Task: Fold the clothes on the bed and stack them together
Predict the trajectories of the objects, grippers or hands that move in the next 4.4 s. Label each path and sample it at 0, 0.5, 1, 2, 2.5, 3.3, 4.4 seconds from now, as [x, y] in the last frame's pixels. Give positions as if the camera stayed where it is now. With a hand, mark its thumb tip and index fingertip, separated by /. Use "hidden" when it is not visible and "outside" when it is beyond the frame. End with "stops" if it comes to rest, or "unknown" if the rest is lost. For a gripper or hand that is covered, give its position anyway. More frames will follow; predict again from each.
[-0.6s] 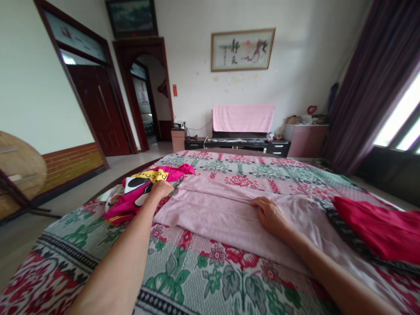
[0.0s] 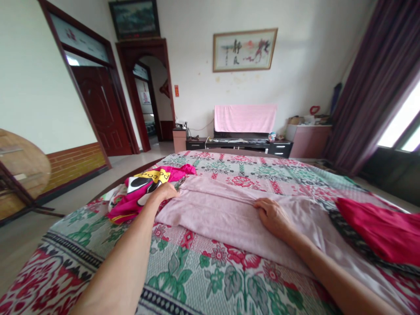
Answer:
left hand: [177, 197]/[175, 198] [175, 194]/[177, 190] [182, 187]/[185, 185] [181, 184]/[184, 184] [182, 190]/[184, 191] [183, 190]/[186, 189] [174, 202]/[171, 202]
right hand: [261, 209]/[253, 208] [261, 209]/[253, 208] [266, 213]/[255, 203] [275, 201]/[267, 199] [254, 186]/[253, 191] [249, 186]/[246, 188] [315, 228]/[329, 230]

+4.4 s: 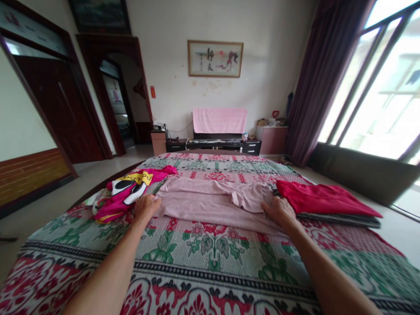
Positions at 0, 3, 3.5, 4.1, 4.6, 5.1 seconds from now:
left hand: [158, 199]/[155, 200] [182, 201]/[184, 200] [182, 201]/[184, 200] [205, 198]/[209, 194] [230, 198]/[234, 197] [226, 198]/[233, 197]
right hand: [263, 203]/[272, 203] [245, 183]/[243, 182] [241, 182]/[235, 181] [256, 204]/[254, 204] [278, 192]/[272, 188] [263, 210]/[255, 208]

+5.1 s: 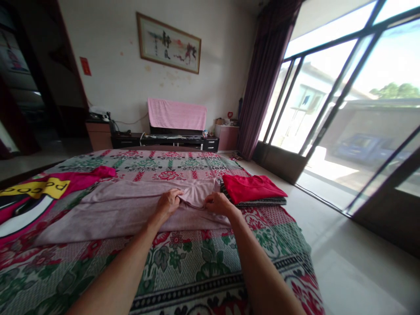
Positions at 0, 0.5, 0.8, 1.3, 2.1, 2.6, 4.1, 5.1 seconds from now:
pale pink T-shirt: [150, 207] [150, 208] [148, 208] [147, 208] [150, 208] [157, 209] [164, 207] [162, 209]
left hand: [175, 198]/[183, 195] [184, 199]/[187, 200] [185, 199]/[187, 201] [185, 200]/[187, 202] [178, 200]/[185, 199] [164, 197]/[169, 190] [102, 183]/[99, 187] unknown
right hand: [210, 205]/[204, 204] [220, 197]/[217, 196] [217, 191]/[216, 191] [217, 187]/[217, 188] [209, 201]/[203, 203] [191, 192]/[186, 191] [181, 194]/[179, 196] [181, 194]/[179, 195]

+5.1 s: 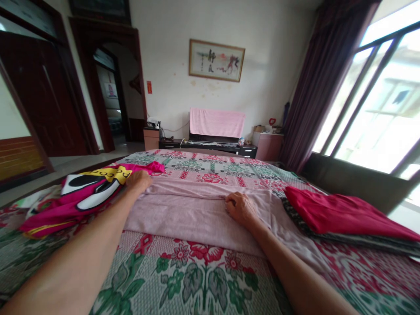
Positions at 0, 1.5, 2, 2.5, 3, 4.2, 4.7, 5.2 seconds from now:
right hand: [230, 202]/[226, 203] [221, 182]/[218, 184] [215, 182]/[215, 185] [186, 183]/[183, 184] [175, 185]/[172, 182] [208, 209]/[200, 212] [208, 207]/[201, 201] [208, 206]/[201, 202]

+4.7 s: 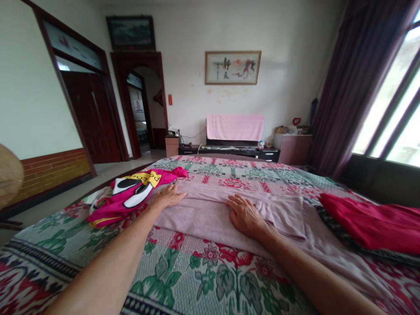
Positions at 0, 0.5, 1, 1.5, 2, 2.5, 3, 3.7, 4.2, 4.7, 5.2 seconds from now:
pale pink T-shirt: [230, 216] [227, 217] [227, 218] [227, 216] [223, 215] [233, 216] [234, 218] [237, 220] [245, 220] stops
left hand: [186, 193]/[178, 186] [170, 192]/[161, 198] [171, 195]/[164, 196] [170, 191]/[165, 194] [169, 192]/[166, 195] [204, 191]/[205, 189] [180, 211]/[179, 208] [203, 220]/[204, 216] [228, 220]/[231, 217] [219, 218]/[214, 198] [220, 229]/[215, 200]
right hand: [232, 212]/[225, 205] [233, 211]/[225, 207] [232, 211]/[225, 207] [233, 210]/[225, 206] [193, 183]/[189, 183] [218, 179]/[212, 181] [210, 188]/[211, 188] [210, 188]/[210, 182] [227, 188]/[228, 180] [229, 192]/[230, 182] [222, 192]/[218, 192]

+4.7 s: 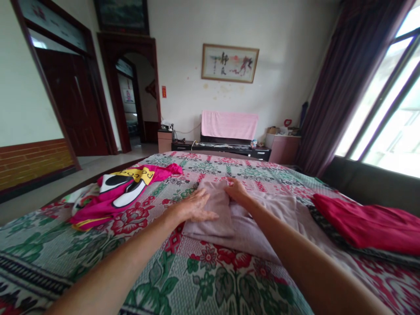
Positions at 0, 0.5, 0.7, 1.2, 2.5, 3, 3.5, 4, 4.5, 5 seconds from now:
pale pink T-shirt: [241, 219] [241, 218] [241, 219] [240, 220] [236, 219] [230, 218] [249, 220] [251, 222] stops
left hand: [216, 218]/[210, 196] [217, 229]/[211, 199] [217, 231]/[211, 199] [215, 232]/[212, 201] [181, 215]/[173, 211] [194, 198]/[186, 198] [244, 216]/[244, 216] [245, 239]/[243, 222] [245, 230]/[245, 227] [240, 239]/[232, 211]
right hand: [225, 190]/[226, 181] [218, 191]/[214, 191] [220, 185]/[216, 185] [220, 182]/[218, 183] unknown

